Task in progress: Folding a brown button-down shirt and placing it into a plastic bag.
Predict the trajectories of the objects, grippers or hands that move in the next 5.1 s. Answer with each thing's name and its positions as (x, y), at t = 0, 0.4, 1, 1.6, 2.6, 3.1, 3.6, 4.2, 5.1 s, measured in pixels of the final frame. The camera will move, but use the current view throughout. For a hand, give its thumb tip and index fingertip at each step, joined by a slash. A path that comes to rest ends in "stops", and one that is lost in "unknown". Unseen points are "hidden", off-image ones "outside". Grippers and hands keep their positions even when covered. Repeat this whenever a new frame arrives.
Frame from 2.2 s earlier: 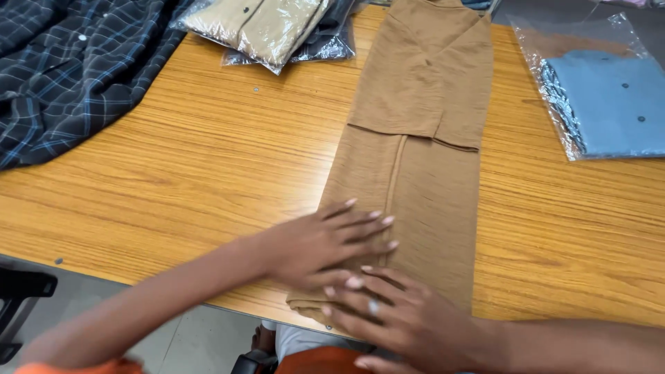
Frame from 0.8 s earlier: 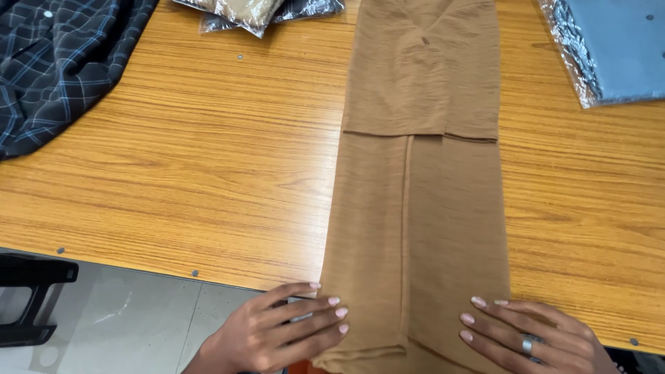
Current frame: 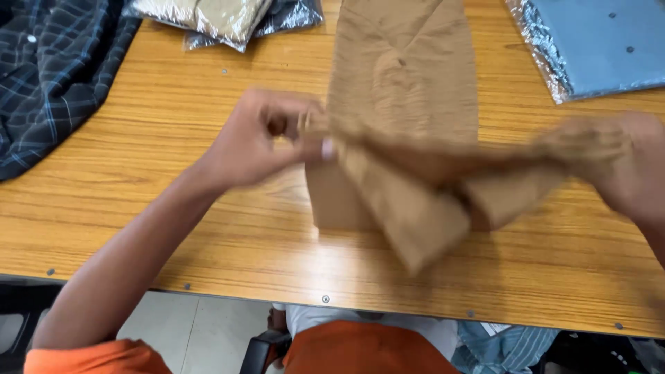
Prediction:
brown button-down shirt: (407, 135) (406, 94) (403, 95) (408, 96) (417, 80) (418, 83) (417, 87) (408, 78) (421, 82)
left hand: (332, 148)/(323, 149) (353, 80)/(351, 78) (350, 83)/(340, 68) (376, 139)/(372, 130) (426, 115)/(422, 110) (424, 109)/(428, 106) (425, 111)/(427, 110) (388, 146)/(380, 117) (354, 195)/(331, 194)
right hand: (554, 162)/(527, 163) (462, 91)/(460, 92) (457, 97)/(458, 75) (461, 89)/(473, 68) (434, 115)/(440, 118) (436, 116)/(440, 114) (435, 123)/(442, 118) (470, 154)/(479, 122) (509, 216)/(519, 196)

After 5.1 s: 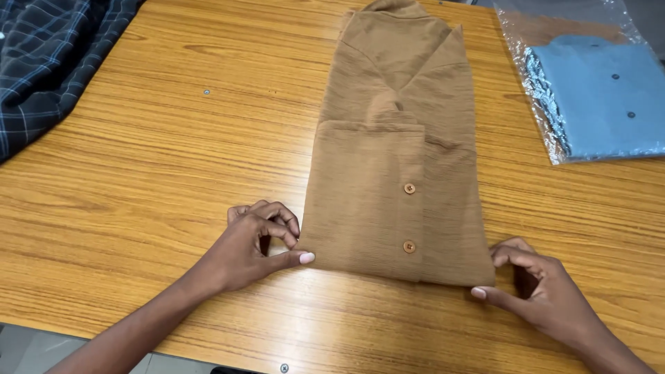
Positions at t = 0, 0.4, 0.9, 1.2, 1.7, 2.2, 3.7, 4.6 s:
brown button-down shirt: (397, 143) (397, 150) (392, 169) (392, 169) (392, 169) (392, 169) (399, 170) (401, 172)
left hand: (310, 266)/(286, 258) (309, 278)/(283, 266) (408, 286)/(407, 223) (423, 329)/(441, 258) (417, 364)/(452, 280) (430, 312)/(444, 255) (402, 252)/(413, 199) (406, 253)/(418, 200)
right hand: (479, 295)/(491, 273) (470, 292)/(479, 222) outside/(458, 318) (487, 329)/(463, 274) (467, 219)/(448, 174) (448, 255)/(425, 201) (415, 82)/(417, 87) (407, 112)/(425, 128)

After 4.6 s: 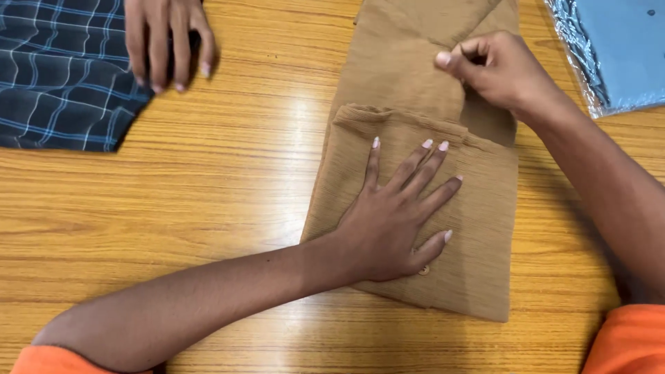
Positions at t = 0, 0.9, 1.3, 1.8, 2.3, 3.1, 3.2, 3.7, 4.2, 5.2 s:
brown button-down shirt: (421, 140) (427, 132) (416, 135) (401, 130) (398, 128) (429, 152) (428, 150) (428, 150) (429, 154) (431, 136)
left hand: (445, 236)/(455, 176) (431, 34)/(414, 30) (410, 17)/(394, 9) (412, 9)/(389, 3) unknown
right hand: (433, 70)/(450, 89) (451, 86)/(463, 62) (443, 94)/(456, 69) (482, 74)/(472, 41) (405, 115)/(419, 67) (385, 177)/(348, 149) (390, 163)/(355, 133) (393, 146)/(366, 113) (409, 214)/(391, 156) (484, 201)/(450, 152)

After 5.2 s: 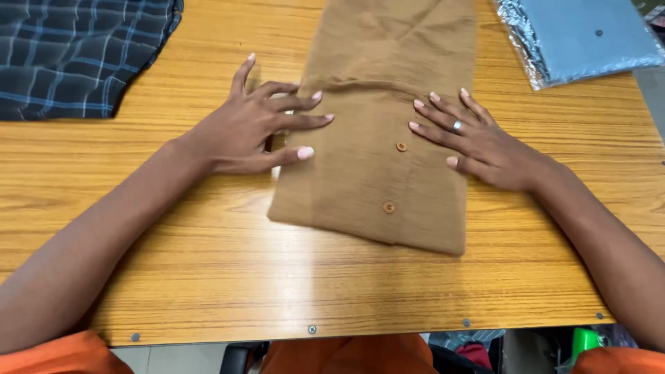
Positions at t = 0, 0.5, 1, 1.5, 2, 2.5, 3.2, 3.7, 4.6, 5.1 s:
brown button-down shirt: (387, 109) (386, 96) (378, 105) (382, 99) (380, 118) (390, 215) (388, 244) (375, 174) (374, 116) (354, 147)
left hand: (313, 157)/(329, 119) (323, 141)/(327, 82) (275, 109)/(315, 97) (288, 115)/(318, 101) (284, 143)/(308, 128) (244, 346)/(309, 280) (276, 331)/(302, 300) (297, 265)/(302, 213) (304, 156)/(273, 80) (316, 118)/(309, 52)
right hand: (442, 167)/(410, 127) (437, 153)/(414, 103) (452, 144)/(425, 126) (460, 146)/(432, 126) (470, 165)/(439, 153) (496, 347)/(464, 278) (493, 319)/(463, 304) (460, 232)/(446, 210) (442, 140)/(446, 111) (439, 216)/(431, 198)

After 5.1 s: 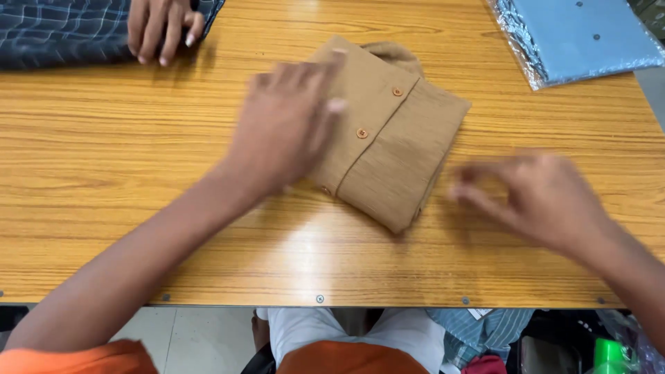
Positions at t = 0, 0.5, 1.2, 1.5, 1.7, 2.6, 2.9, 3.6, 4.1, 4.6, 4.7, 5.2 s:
brown button-down shirt: (369, 133) (364, 137) (353, 157) (358, 156) (356, 153) (351, 150) (355, 160) (353, 158) (347, 158) (346, 161) (345, 166) (348, 166)
left hand: (335, 105)/(329, 49) (368, 78)/(356, 54) (368, 85)/(366, 63) (369, 81)/(365, 70) (364, 78)/(362, 69) (356, 75)/(355, 66) (358, 75)/(360, 66) (358, 70)/(362, 62) (354, 81)/(358, 68) (354, 78)/(353, 65) stops
right hand: (449, 194)/(442, 179) (429, 52)/(430, 46) (421, 97)/(407, 54) (409, 86)/(407, 52) (416, 81)/(407, 55) (434, 107)/(439, 91) (433, 106)/(438, 95) (425, 112)/(435, 100) (425, 115)/(427, 101) (429, 114)/(438, 102) (429, 112)/(440, 101) (421, 112)/(428, 103)

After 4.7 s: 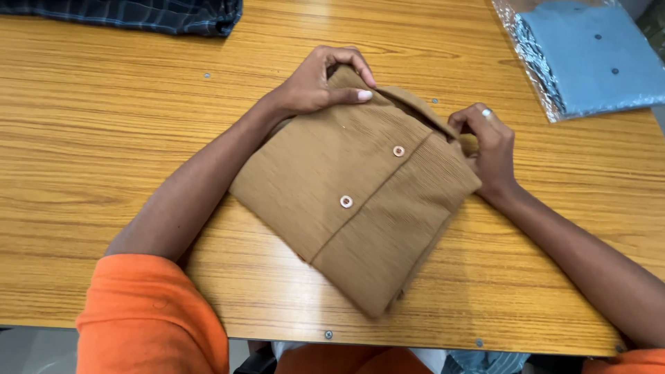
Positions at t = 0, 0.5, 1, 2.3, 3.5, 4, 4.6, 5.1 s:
brown button-down shirt: (353, 192) (356, 193) (361, 189) (357, 197) (361, 192) (368, 191) stops
left hand: (367, 99)/(366, 87) (366, 98)/(363, 89) (367, 100)/(364, 89) (370, 99)/(371, 87) (407, 122)/(399, 114) (402, 129)/(403, 116) (405, 126)/(410, 110) (408, 129)/(411, 115)
right hand: (442, 137)/(455, 127) (434, 136)/(442, 127) (456, 136)/(456, 138) (445, 147)/(441, 130) (449, 122)/(450, 92) (383, 267)/(352, 222) (335, 313)/(299, 281) (330, 308)/(299, 292)

